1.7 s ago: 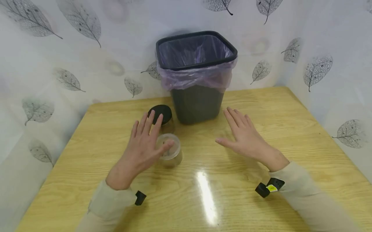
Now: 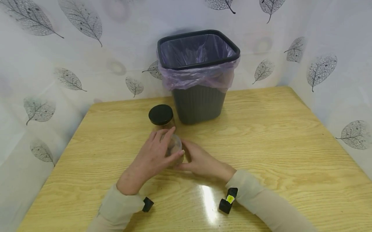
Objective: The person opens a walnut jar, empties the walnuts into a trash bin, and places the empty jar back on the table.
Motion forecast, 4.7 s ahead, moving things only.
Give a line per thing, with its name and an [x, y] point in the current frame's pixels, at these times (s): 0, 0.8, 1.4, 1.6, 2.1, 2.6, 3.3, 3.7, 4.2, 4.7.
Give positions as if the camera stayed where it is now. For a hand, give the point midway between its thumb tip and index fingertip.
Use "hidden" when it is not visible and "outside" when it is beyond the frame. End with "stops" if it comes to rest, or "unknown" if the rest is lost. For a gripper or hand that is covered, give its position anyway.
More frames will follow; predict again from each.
clear plastic jar: [176, 155] [182, 151] [193, 144] [196, 142] [202, 139] [208, 133] [212, 132] [213, 133] stops
clear round jar lid: [172, 146] [177, 144] [185, 140] [187, 138] [193, 135] [201, 131] stops
left hand: [178, 140] [181, 140] [187, 137] [189, 136] [194, 134] [202, 128] [208, 121] [206, 123] stops
right hand: [171, 153] [178, 150] [187, 143] [191, 140] [199, 137] [203, 133] [210, 131] [209, 133] [208, 134] [206, 136]

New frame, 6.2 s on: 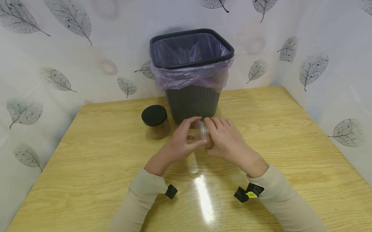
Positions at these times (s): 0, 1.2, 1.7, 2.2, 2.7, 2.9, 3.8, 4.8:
left hand: [204, 130] [206, 136] [205, 134] [204, 134] [202, 133] [201, 131] [203, 135] [204, 137]

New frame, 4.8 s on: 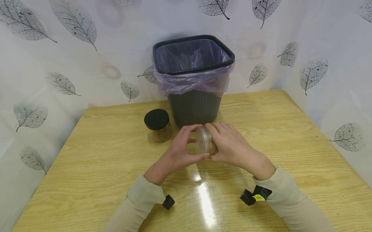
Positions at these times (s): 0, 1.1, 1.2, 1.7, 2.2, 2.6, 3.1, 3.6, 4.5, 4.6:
clear plastic jar: [212, 140] [212, 141] [212, 141] [212, 142] [213, 140] [214, 139] [218, 136] [219, 134] [223, 129] [223, 127]
clear round jar lid: [203, 141] [203, 142] [203, 142] [201, 145] [198, 143] [195, 144] [191, 150] [193, 156] stops
walnuts: [213, 149] [213, 149] [213, 149] [213, 149] [212, 147] [213, 145] [216, 140] [218, 138] [221, 133] [221, 130]
left hand: [205, 140] [206, 142] [206, 141] [205, 146] [203, 142] [201, 143] [195, 147] [197, 155] [196, 141] [196, 137]
right hand: [208, 142] [208, 141] [207, 141] [208, 142] [210, 142] [213, 140] [217, 137] [220, 135] [224, 130] [224, 129]

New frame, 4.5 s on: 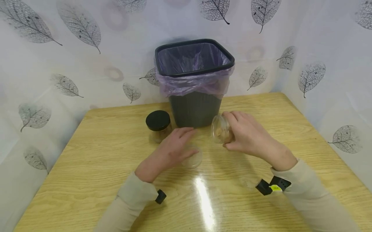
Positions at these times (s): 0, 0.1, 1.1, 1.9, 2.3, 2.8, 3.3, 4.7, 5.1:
clear plastic jar: [223, 130] [223, 128] [230, 100] [233, 62] [235, 48] [230, 46] [221, 45] [219, 46] [218, 46]
walnuts: [221, 133] [221, 131] [226, 104] [229, 71] [234, 57] [229, 53] [221, 52] [211, 59] hidden
left hand: [197, 141] [197, 137] [177, 88] [184, 74] [181, 77] [180, 54] [179, 52] unknown
right hand: [224, 131] [224, 129] [230, 100] [231, 66] [235, 50] [230, 43] [222, 45] stops

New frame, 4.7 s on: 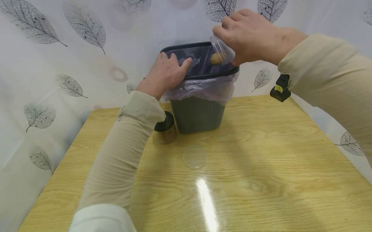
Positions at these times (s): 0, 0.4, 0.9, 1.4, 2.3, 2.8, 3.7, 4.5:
clear plastic jar: [225, 46] [225, 46] [227, 47] [231, 45] [242, 45] [249, 44] [259, 61] [257, 80]
right hand: [228, 45] [228, 43] [230, 44] [233, 42] [241, 44] [247, 47] [258, 59] [255, 77]

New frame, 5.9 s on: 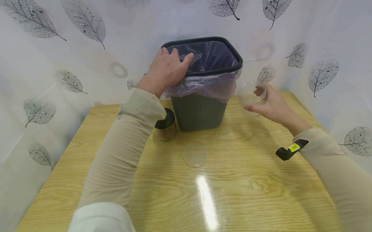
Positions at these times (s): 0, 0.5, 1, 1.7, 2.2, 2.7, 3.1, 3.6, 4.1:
clear plastic jar: [253, 99] [249, 106] [245, 114] stops
right hand: [251, 95] [248, 104] [246, 111] [248, 112] [248, 104] [241, 102] [233, 105] [217, 115] [192, 125]

